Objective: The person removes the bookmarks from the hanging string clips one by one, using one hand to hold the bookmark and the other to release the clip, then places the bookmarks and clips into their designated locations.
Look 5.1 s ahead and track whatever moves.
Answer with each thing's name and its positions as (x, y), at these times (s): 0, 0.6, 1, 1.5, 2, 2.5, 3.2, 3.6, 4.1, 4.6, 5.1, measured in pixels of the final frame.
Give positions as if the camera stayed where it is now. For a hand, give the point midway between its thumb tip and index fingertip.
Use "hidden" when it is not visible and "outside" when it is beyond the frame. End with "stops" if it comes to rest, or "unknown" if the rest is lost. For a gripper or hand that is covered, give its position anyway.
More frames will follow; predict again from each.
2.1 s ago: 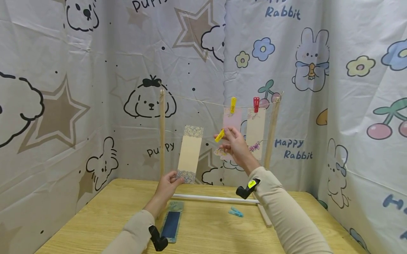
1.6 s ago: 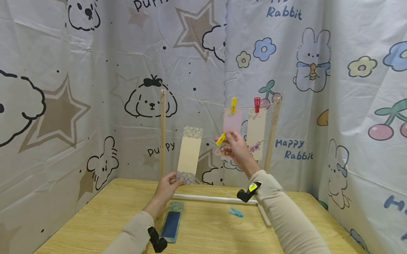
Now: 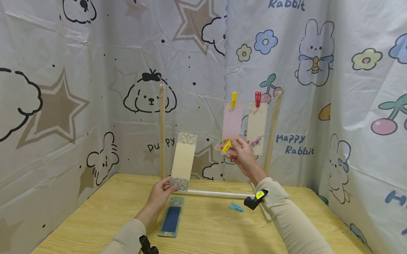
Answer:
cream bookmark with patterned ends: (183, 162) (183, 166) (183, 169) (181, 172) (179, 173) (177, 175) (175, 179) (175, 183) (176, 189) (175, 196) (172, 200)
yellow clothespin: (226, 147) (230, 156) (234, 161) (232, 168) (232, 170) (234, 171) (236, 177) (239, 182) (245, 191) (246, 196) (247, 199)
left hand: (176, 181) (176, 188) (178, 192) (176, 193) (174, 195) (172, 197) (168, 198) (168, 201) (168, 207) (166, 213) (164, 217)
right hand: (229, 139) (233, 147) (236, 152) (235, 160) (234, 162) (236, 163) (238, 167) (238, 173) (243, 181) (241, 189) (242, 191)

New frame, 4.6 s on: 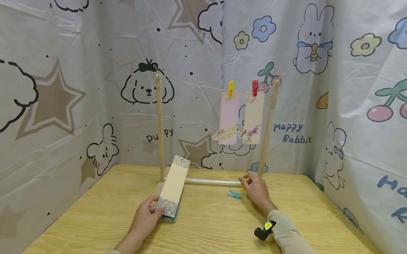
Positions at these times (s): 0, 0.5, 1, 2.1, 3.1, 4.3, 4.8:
cream bookmark with patterned ends: (174, 184) (171, 188) (172, 195) (173, 200) (172, 203) stops
left hand: (166, 200) (164, 204) (166, 209) (167, 210) (165, 213) stops
right hand: (239, 177) (239, 179) (239, 179) (239, 180) (239, 182) (239, 187) (239, 187)

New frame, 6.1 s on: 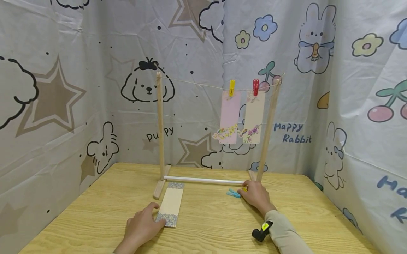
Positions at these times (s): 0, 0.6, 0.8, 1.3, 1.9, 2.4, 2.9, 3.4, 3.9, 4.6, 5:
left hand: (164, 211) (164, 212) (164, 211) (163, 211) (164, 210) (167, 210) (170, 208) (170, 206) (172, 204) (181, 192) (184, 179)
right hand: (239, 187) (239, 187) (239, 187) (239, 186) (239, 185) (239, 184) (238, 182) (238, 179) (237, 176) (236, 170) (239, 167)

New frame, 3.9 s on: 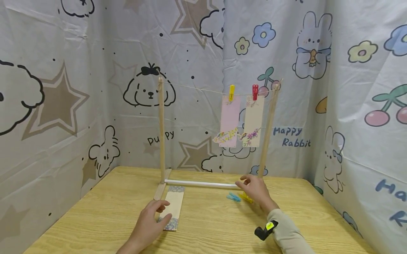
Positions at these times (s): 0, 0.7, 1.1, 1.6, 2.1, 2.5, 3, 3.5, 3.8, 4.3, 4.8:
left hand: (173, 208) (181, 195) (184, 182) (186, 168) (189, 161) (192, 160) (195, 157) (198, 153) (199, 150) (202, 147) (206, 145)
right hand: (237, 180) (236, 174) (239, 170) (241, 165) (247, 153) (248, 151) (248, 146) (252, 139) (253, 135) (251, 128) (247, 123)

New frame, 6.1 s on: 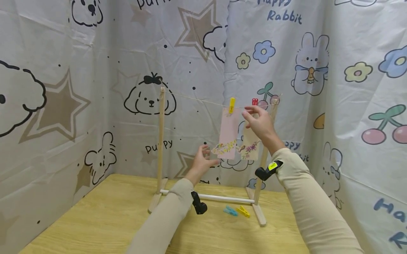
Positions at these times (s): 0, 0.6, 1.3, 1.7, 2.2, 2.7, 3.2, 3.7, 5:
right hand: (242, 110) (238, 101) (232, 99) (231, 101) (231, 101) (233, 102) (236, 101) (238, 102) (242, 101)

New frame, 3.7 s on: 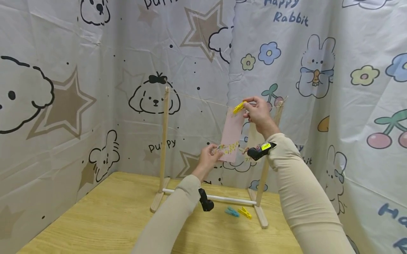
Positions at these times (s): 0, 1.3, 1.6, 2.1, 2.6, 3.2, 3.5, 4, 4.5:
pink floral bookmark: (231, 135) (231, 133) (231, 133) (231, 133) (230, 132) (229, 133) (227, 133) (224, 134) (223, 135)
left hand: (222, 150) (221, 148) (221, 148) (221, 148) (220, 147) (219, 149) (217, 149) (215, 149) (213, 150)

